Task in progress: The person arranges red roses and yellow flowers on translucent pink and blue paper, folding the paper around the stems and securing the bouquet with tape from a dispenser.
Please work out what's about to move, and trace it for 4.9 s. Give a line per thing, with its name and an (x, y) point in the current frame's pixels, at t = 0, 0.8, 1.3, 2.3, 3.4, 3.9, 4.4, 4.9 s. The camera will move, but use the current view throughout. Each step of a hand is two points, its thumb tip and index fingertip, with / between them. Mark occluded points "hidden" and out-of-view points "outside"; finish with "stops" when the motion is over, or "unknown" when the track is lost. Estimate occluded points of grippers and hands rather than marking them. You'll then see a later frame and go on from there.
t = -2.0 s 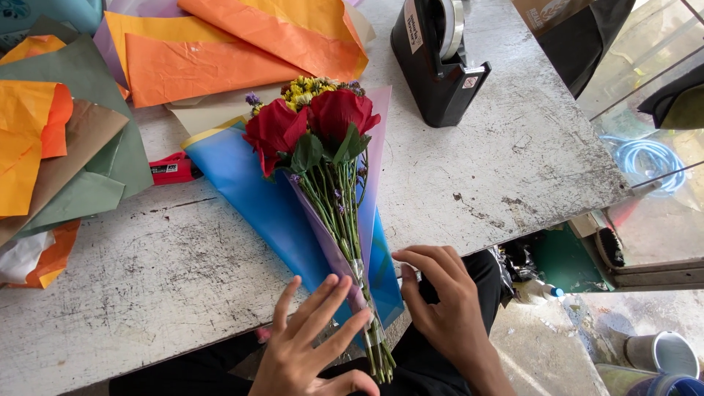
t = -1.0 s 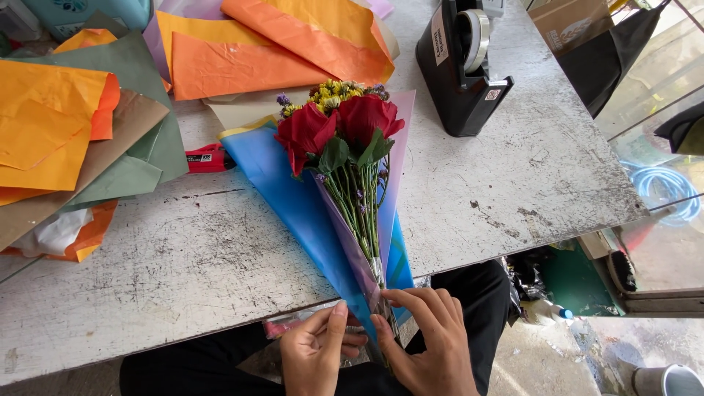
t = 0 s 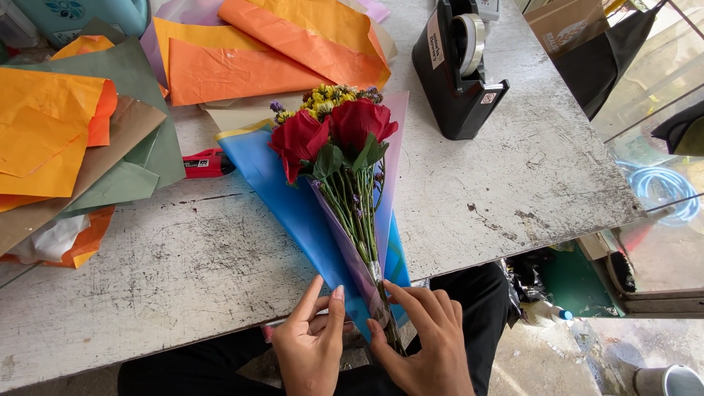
blue wrapping paper: (306, 216) (303, 218) (305, 218) (314, 210) (313, 205) stops
left hand: (340, 295)/(316, 274) (340, 294)/(315, 272) (341, 291)/(319, 272) (349, 289)/(344, 278) (357, 289)/(356, 276) (350, 280)/(348, 263) (354, 278)/(353, 262) (357, 279)/(350, 259)
right hand: (370, 322)/(382, 280) (374, 320)/(384, 278) (373, 319)/(382, 280) (372, 321)/(385, 284) (370, 321)/(380, 286) (371, 321)/(380, 288) (372, 316)/(382, 289) (400, 293)/(403, 271)

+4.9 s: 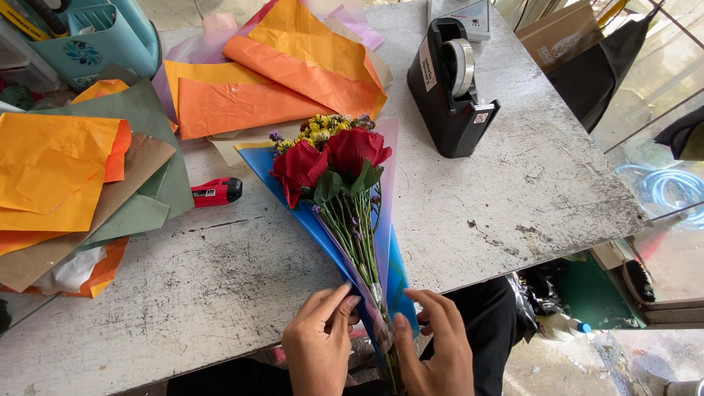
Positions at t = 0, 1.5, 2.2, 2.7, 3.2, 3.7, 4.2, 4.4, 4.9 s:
bouquet of red roses and yellow flowers in pink wrap: (342, 201) (342, 203) (338, 231) stops
blue wrapping paper: (312, 225) (313, 225) (313, 268) (319, 273) stops
left hand: (356, 302)/(349, 282) (360, 301)/(354, 283) (409, 351)/(428, 337) (403, 314)/(424, 302) (401, 313)/(416, 317) (407, 307)/(418, 311) (400, 307)/(419, 306) (397, 307)/(417, 307) (397, 314)/(420, 306)
right hand: (398, 315)/(402, 291) (369, 319)/(385, 291) (419, 334)/(423, 300) (419, 336)/(432, 303) (424, 334)/(433, 301) (421, 333)/(433, 303) (421, 331)/(433, 303) (421, 331)/(433, 303) (425, 335)/(435, 304)

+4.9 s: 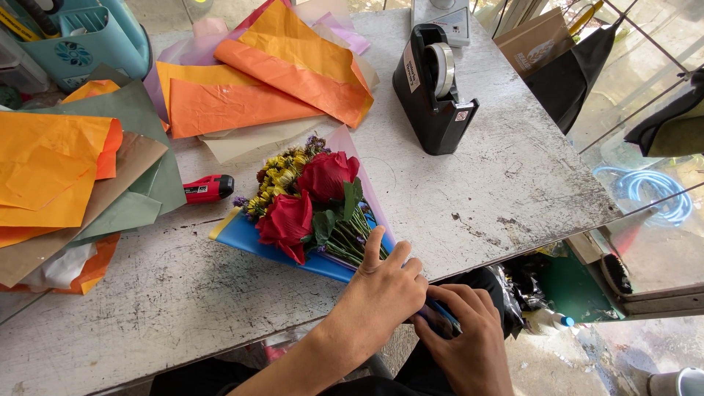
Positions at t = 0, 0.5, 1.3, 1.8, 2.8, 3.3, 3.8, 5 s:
bouquet of red roses and yellow flowers in pink wrap: (331, 224) (334, 224) (346, 188) (359, 175) (355, 175) (351, 174) (354, 167) (354, 161)
blue wrapping paper: (312, 265) (319, 264) (341, 226) (358, 210) (342, 225) (331, 223) (326, 218) (320, 212)
strip of clear tape: hidden hidden hidden hidden (460, 79) (495, 155) (456, 205) (451, 211)
left hand: (388, 302)/(409, 294) (398, 288)/(415, 290) (417, 204)/(423, 201) (431, 185)/(439, 184) (423, 180)/(437, 173) (431, 177)/(434, 173) (439, 181)/(429, 172) (447, 180)/(436, 167)
right hand: (415, 321)/(424, 291) (424, 310)/(429, 286) (528, 175)/(527, 164) (455, 86)/(459, 99) (473, 83)/(470, 89) (515, 202)/(505, 210) (469, 240)/(463, 241) (459, 236)/(454, 246)

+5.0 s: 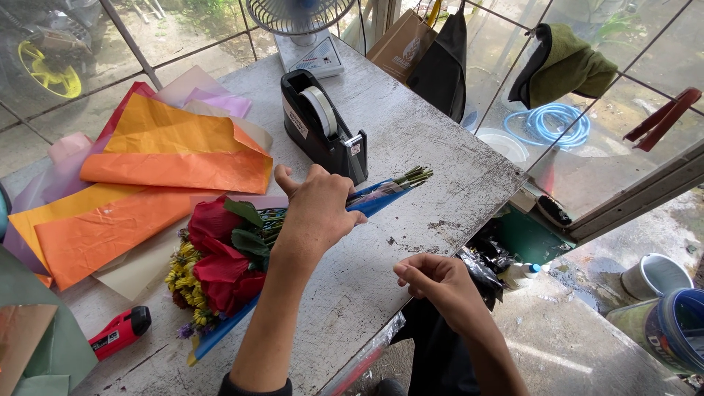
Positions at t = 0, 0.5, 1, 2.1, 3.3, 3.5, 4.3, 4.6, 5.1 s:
blue wrapping paper: (253, 306) (249, 301) (247, 295) (247, 299) (259, 291) (261, 290) stops
strip of clear tape: (381, 246) (380, 234) (367, 220) (369, 210) (365, 197) (366, 196) (364, 174) (364, 174) (369, 166)
left hand: (366, 218)/(352, 209) (369, 221)/(358, 192) (368, 225)/(360, 188) (367, 227)/(363, 193) stops
right hand: (397, 269)/(397, 278) (390, 248)/(393, 267) (372, 221)/(374, 232) (363, 209)/(360, 187) (363, 188)/(356, 180) (364, 189)/(359, 183) (377, 192)/(352, 161) (380, 187)/(353, 162) (406, 163)/(371, 134)

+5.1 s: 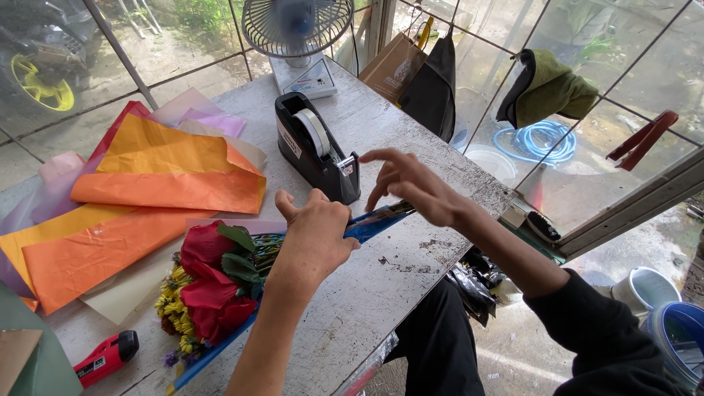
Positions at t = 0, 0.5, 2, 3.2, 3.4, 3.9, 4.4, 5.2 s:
bouquet of red roses and yellow flowers in pink wrap: (264, 259) (262, 255) (271, 259) (272, 260) (271, 259) (267, 256) (251, 249) (246, 253)
blue wrapping paper: (253, 316) (250, 312) (260, 314) (263, 311) (262, 311) (255, 315) (342, 211) (346, 214)
strip of clear tape: (357, 189) (359, 194) (359, 191) (356, 196) (354, 196) (355, 205) (356, 216) (354, 228)
left hand: (354, 245)/(350, 216) (357, 246)/(351, 214) (364, 250)/(359, 223) (365, 251)/(359, 225) (365, 251)/(359, 224) (361, 245)/(354, 217) (347, 228)/(338, 200) (343, 230)/(335, 197)
right hand: (394, 187)/(359, 158) (364, 175)/(361, 162) (361, 169)/(356, 165) (356, 170)/(354, 172) (356, 170)/(354, 172) (353, 185)/(355, 187) (364, 220)/(357, 216) (361, 241)/(360, 225)

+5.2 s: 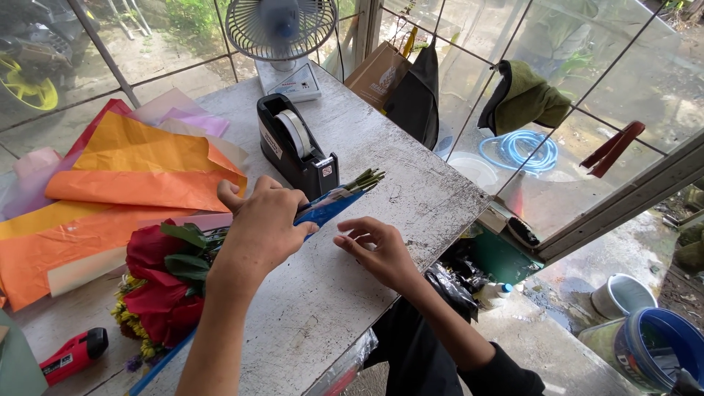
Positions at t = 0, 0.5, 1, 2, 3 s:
bouquet of red roses and yellow flowers in pink wrap: (220, 249) (222, 251) (231, 252) (236, 255) (237, 254)
blue wrapping paper: (321, 212) (321, 213) (335, 220) (219, 327) (229, 303)
left hand: (318, 228)/(311, 195) (317, 228)/(311, 196) (323, 233)/(320, 207) (329, 232)/(328, 205) (324, 235)/(333, 208)
right hand: (337, 239)/(337, 224) (339, 237)/(340, 237) (341, 231)/(341, 237) (358, 235)/(354, 217) (339, 223)/(340, 221)

